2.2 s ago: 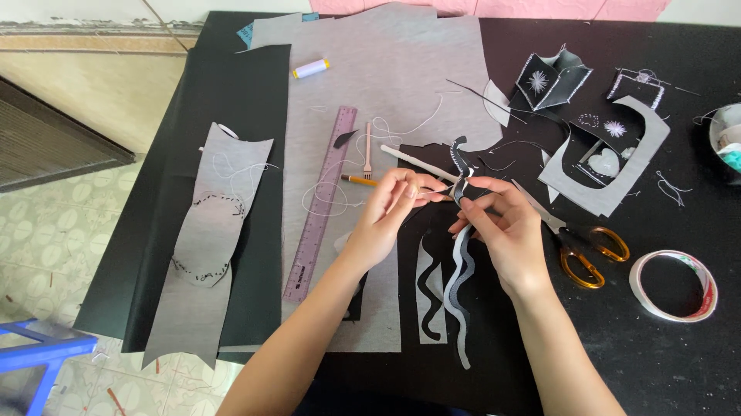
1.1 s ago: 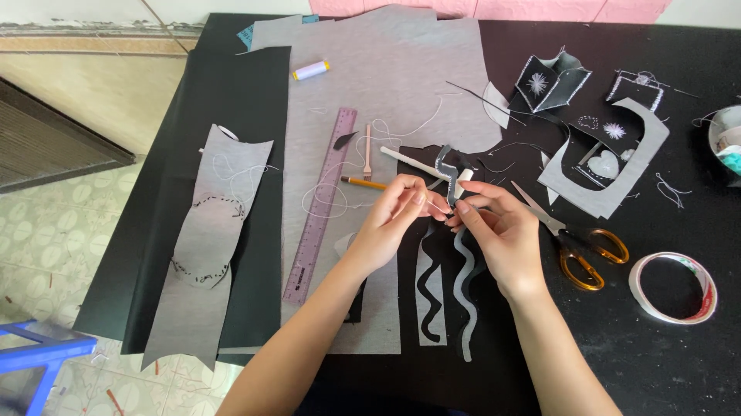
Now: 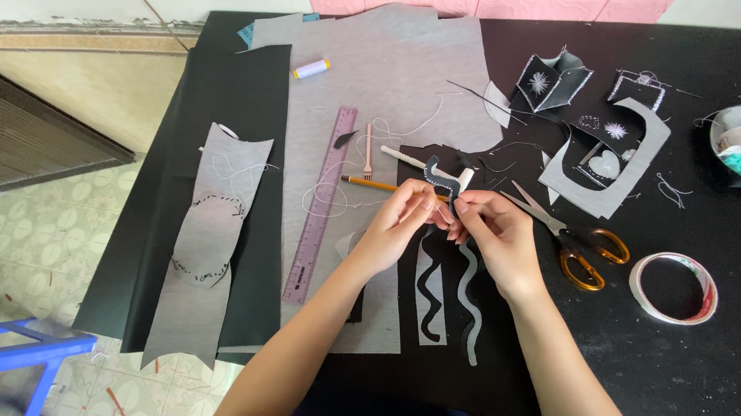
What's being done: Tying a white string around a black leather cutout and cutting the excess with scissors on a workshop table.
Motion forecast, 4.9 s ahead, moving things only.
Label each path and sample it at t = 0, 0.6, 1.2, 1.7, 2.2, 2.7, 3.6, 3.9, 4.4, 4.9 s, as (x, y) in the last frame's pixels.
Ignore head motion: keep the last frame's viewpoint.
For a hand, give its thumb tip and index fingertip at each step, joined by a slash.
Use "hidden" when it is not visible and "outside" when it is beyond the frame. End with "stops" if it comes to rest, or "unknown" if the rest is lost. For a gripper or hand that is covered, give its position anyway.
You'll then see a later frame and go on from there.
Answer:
left hand: (434, 200)/(439, 201) (422, 190)/(434, 202) (419, 187)/(419, 181) (416, 188)/(413, 189) (423, 198)/(418, 194) (426, 206)/(423, 206) (431, 210)/(424, 216) (431, 210)/(426, 215) (437, 211)/(430, 217) (434, 209)/(434, 212)
right hand: (459, 205)/(456, 200) (462, 204)/(459, 201) (457, 207)/(453, 208) (448, 217)/(446, 214) (451, 218)/(438, 208) (444, 218)/(434, 208) (446, 220)/(438, 220) (445, 222)/(441, 220) (448, 221)/(441, 226) (455, 215)/(450, 218)

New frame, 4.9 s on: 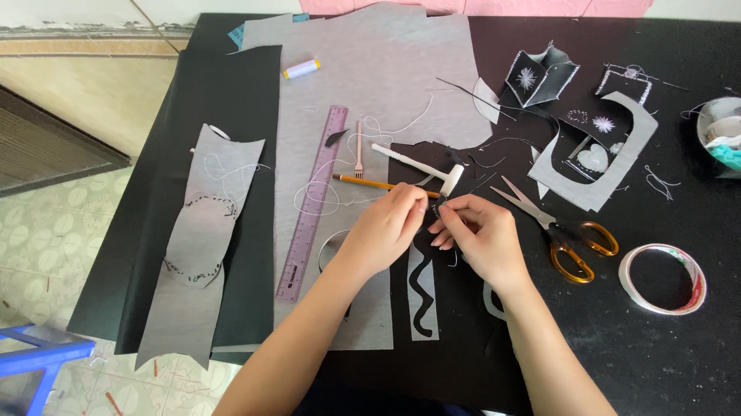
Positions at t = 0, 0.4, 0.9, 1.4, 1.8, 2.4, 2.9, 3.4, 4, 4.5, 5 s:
wavy black leather strip with white stitching: (435, 209) (436, 207) (436, 207) (436, 207) (457, 219) (437, 202) (438, 209) (437, 211) (454, 218) (447, 212) (439, 197)
left hand: (421, 204)/(422, 208) (424, 211)/(428, 209) (425, 213)/(426, 214) (427, 213)/(422, 220) (417, 205)/(414, 211) (430, 207)/(430, 201) (426, 209)/(424, 216) (426, 214)/(420, 225) (442, 220)/(446, 220) (435, 218)/(439, 208) (421, 197)/(424, 193)
right hand: (443, 210)/(438, 214) (441, 210)/(438, 213) (441, 216)/(439, 217) (442, 214)/(439, 217) (460, 206)/(458, 211) (439, 207)/(433, 208) (436, 215)/(432, 224) (440, 217)/(435, 226) (455, 192)/(452, 192) (454, 191)/(447, 190) (445, 198)/(446, 196)

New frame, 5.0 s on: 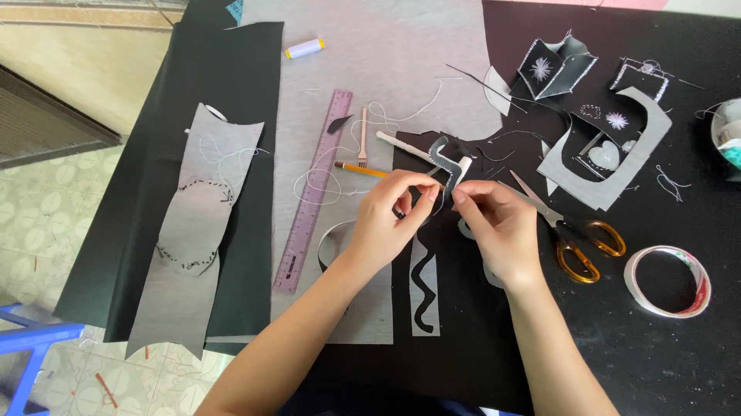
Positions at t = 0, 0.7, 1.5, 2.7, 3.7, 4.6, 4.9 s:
right hand: (456, 192)/(456, 190) (444, 199)/(443, 197) (444, 199)/(439, 197) stops

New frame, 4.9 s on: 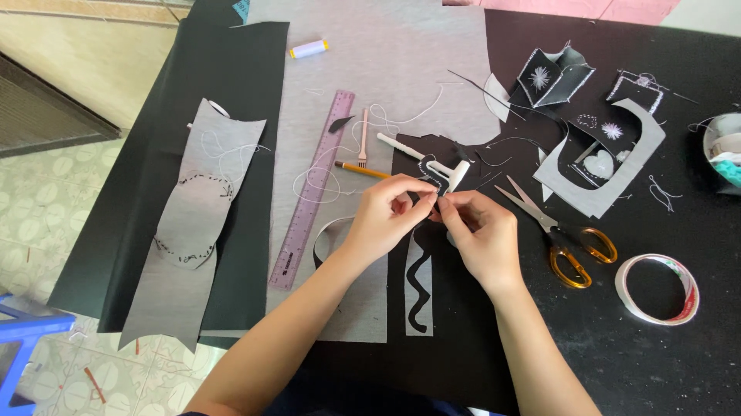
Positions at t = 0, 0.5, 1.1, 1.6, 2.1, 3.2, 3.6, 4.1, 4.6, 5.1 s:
wavy black leather strip with white stitching: (439, 196) (437, 200) (441, 197) (439, 198) (439, 198) (436, 198) (444, 197) (440, 195) (443, 195) (467, 202)
left hand: (432, 200)/(438, 190) (429, 195)/(433, 193) (433, 197)/(437, 190) (430, 196)/(434, 187) (426, 191)/(431, 189) (422, 189)/(429, 187) (431, 187)/(438, 183) (430, 192)/(430, 186) (424, 183)/(429, 179) (431, 182)/(438, 178)
right hand: (441, 201)/(437, 202) (439, 202)/(436, 205) (444, 198)/(441, 200) (442, 199)/(440, 202) (441, 203)/(437, 206) (439, 203)/(436, 206) (449, 201)/(444, 204) (444, 200)/(441, 202) (447, 198)/(443, 204) (468, 194)/(456, 199)

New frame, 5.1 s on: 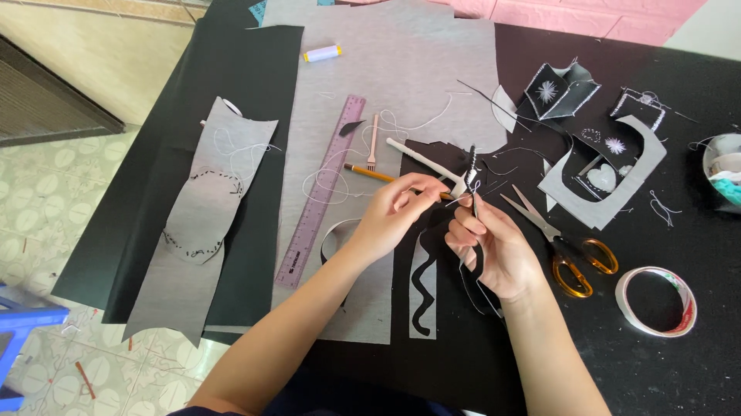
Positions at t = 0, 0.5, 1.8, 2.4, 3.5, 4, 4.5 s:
wavy black leather strip with white stitching: (474, 208) (472, 209) (454, 206) (461, 204) (448, 199) stops
left hand: (441, 187)/(446, 184) (443, 202)/(442, 200) (444, 203)/(447, 202) (439, 202)/(442, 205) (443, 205)/(440, 204) (435, 209)/(432, 210) (438, 211)/(435, 210)
right hand: (474, 200)/(463, 205) (473, 200)/(460, 206) (457, 202)/(452, 203) (468, 201)/(465, 195) (446, 208)/(445, 206) (444, 211)/(440, 210) (447, 209)/(446, 208)

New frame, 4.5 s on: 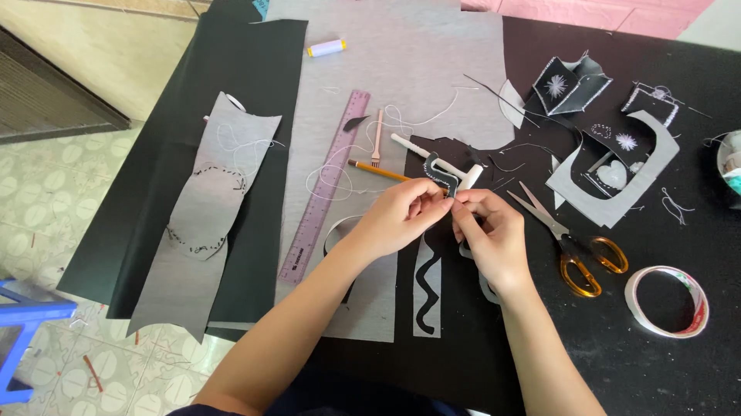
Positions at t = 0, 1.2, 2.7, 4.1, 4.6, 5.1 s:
wavy black leather strip with white stitching: (453, 194) (475, 198) (463, 194) (445, 207) (442, 211) (443, 216)
left hand: (445, 207)/(442, 206) (426, 177)/(415, 195) (444, 193)/(446, 182) (443, 190)/(445, 178) (445, 194)/(449, 182) (448, 199)/(452, 190)
right hand: (454, 204)/(453, 204) (481, 196)/(476, 193) (479, 193)/(457, 197) (452, 203)/(450, 198) (446, 206)/(443, 202) (446, 209)/(446, 210)

